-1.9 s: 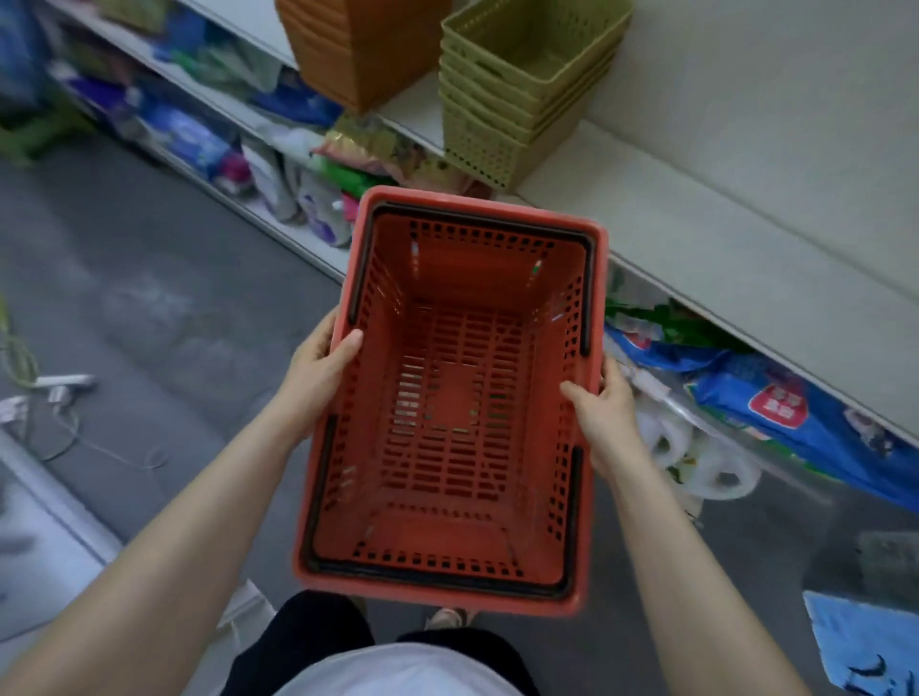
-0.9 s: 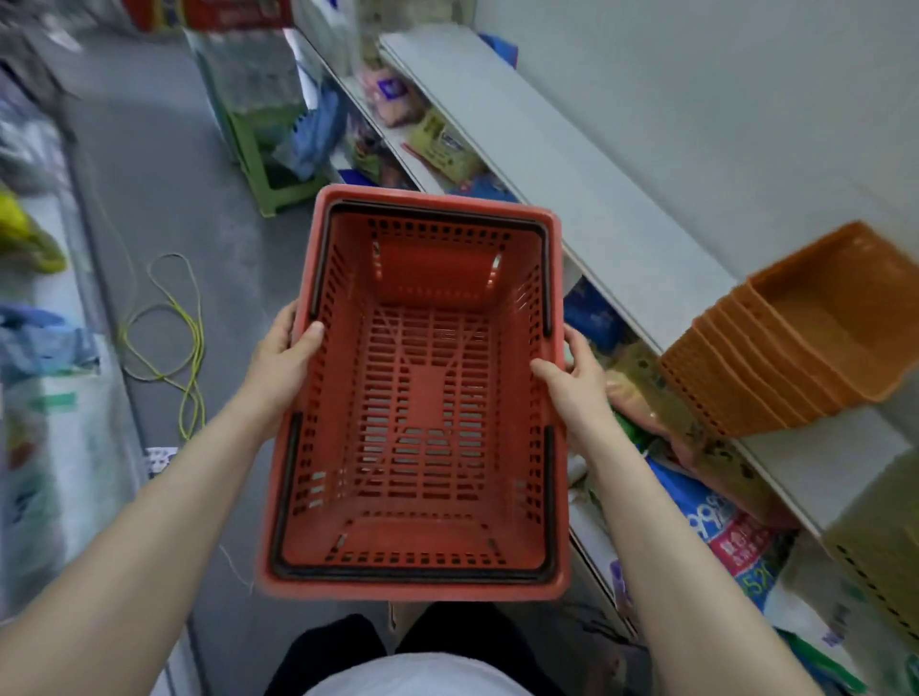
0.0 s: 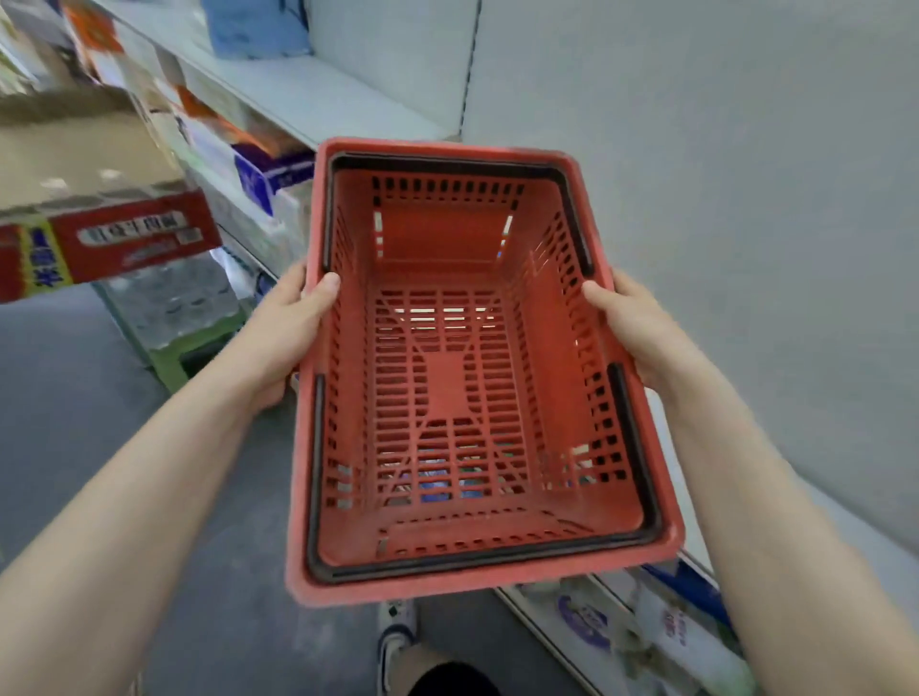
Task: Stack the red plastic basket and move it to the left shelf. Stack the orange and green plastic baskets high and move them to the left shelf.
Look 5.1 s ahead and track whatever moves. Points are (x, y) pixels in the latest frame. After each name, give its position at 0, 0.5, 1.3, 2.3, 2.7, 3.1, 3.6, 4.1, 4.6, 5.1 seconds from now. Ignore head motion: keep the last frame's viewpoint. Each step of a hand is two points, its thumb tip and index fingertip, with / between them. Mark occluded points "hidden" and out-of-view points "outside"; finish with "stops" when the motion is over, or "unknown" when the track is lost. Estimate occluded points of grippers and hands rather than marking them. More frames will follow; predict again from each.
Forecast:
stack of red shopping baskets: (459, 373) (485, 277) (450, 234) (458, 208) (450, 201) (509, 268) stops
left hand: (332, 272)/(346, 260) (397, 206)/(400, 197) (403, 214)/(410, 202) (415, 200)/(424, 190) (442, 245)/(469, 221) (617, 454)/(638, 455) outside outside outside unknown
right hand: (584, 286)/(571, 275) (558, 191)/(545, 186) (400, 284)/(452, 270) (519, 277)/(566, 281) (563, 335)/(595, 292) (784, 650)/(807, 630) outside outside outside unknown

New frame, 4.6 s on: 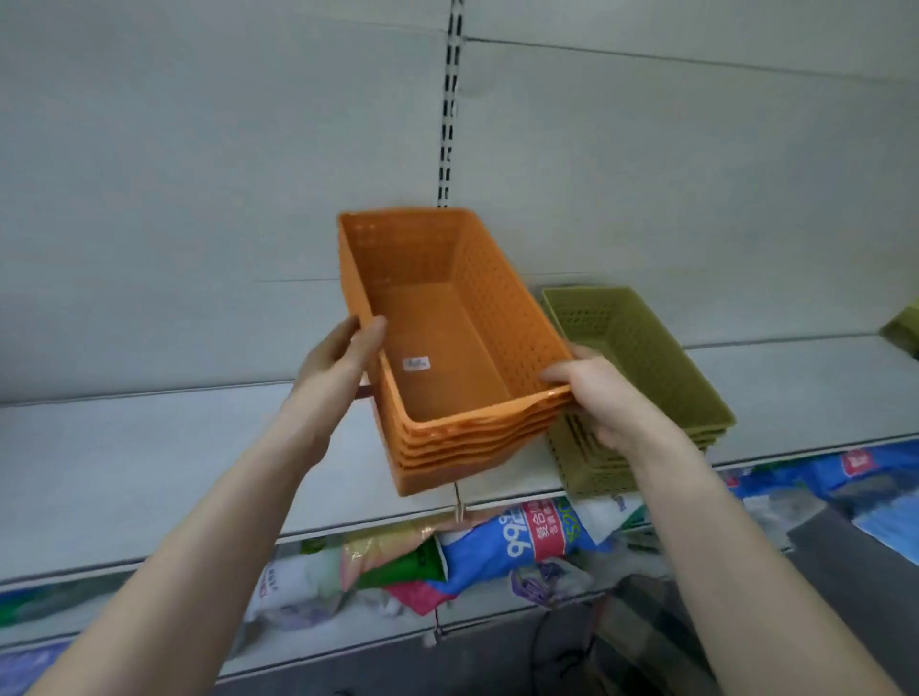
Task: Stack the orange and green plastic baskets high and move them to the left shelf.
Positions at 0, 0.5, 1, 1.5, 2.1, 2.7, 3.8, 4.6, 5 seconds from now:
stack of orange plastic baskets: (448, 344) (681, 244) (634, 331) (637, 331) (654, 351) (656, 274) outside hidden hidden
stack of green plastic baskets: (639, 376) (639, 376) (639, 376) (585, 415) (597, 433) (613, 405) outside hidden hidden
left hand: (378, 313)/(381, 309) (656, 237)/(628, 221) (627, 298)/(596, 296) (687, 391)/(642, 360) (554, 367)/(538, 341) (546, 374)/(505, 319) unknown
right hand: (538, 378)/(521, 362) (805, 290)/(798, 277) (742, 331)/(720, 336) (788, 328)/(739, 343) (666, 438)/(704, 419) (736, 393)/(771, 365) outside/(44, 497) unknown

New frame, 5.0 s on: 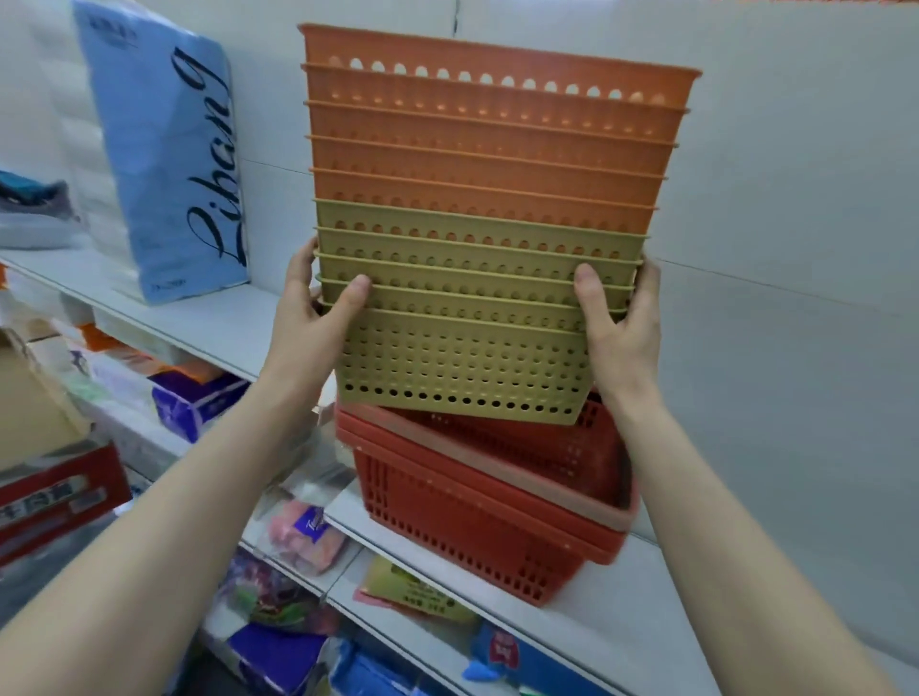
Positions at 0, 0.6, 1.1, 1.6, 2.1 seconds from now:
stack of orange plastic baskets: (491, 129) (286, 139) (297, 207) (298, 203) (313, 204)
stack of green plastic baskets: (474, 311) (288, 264) (288, 300) (287, 292) (302, 290)
left hand: (366, 276)/(332, 233) (205, 237)/(200, 207) (225, 273)/(225, 249) (258, 303)/(258, 258) (263, 294)/(279, 258)
right hand: (583, 270)/(617, 245) (343, 242)/(389, 227) (324, 281)/(367, 272) (328, 311)/(354, 264) (340, 315)/(365, 268)

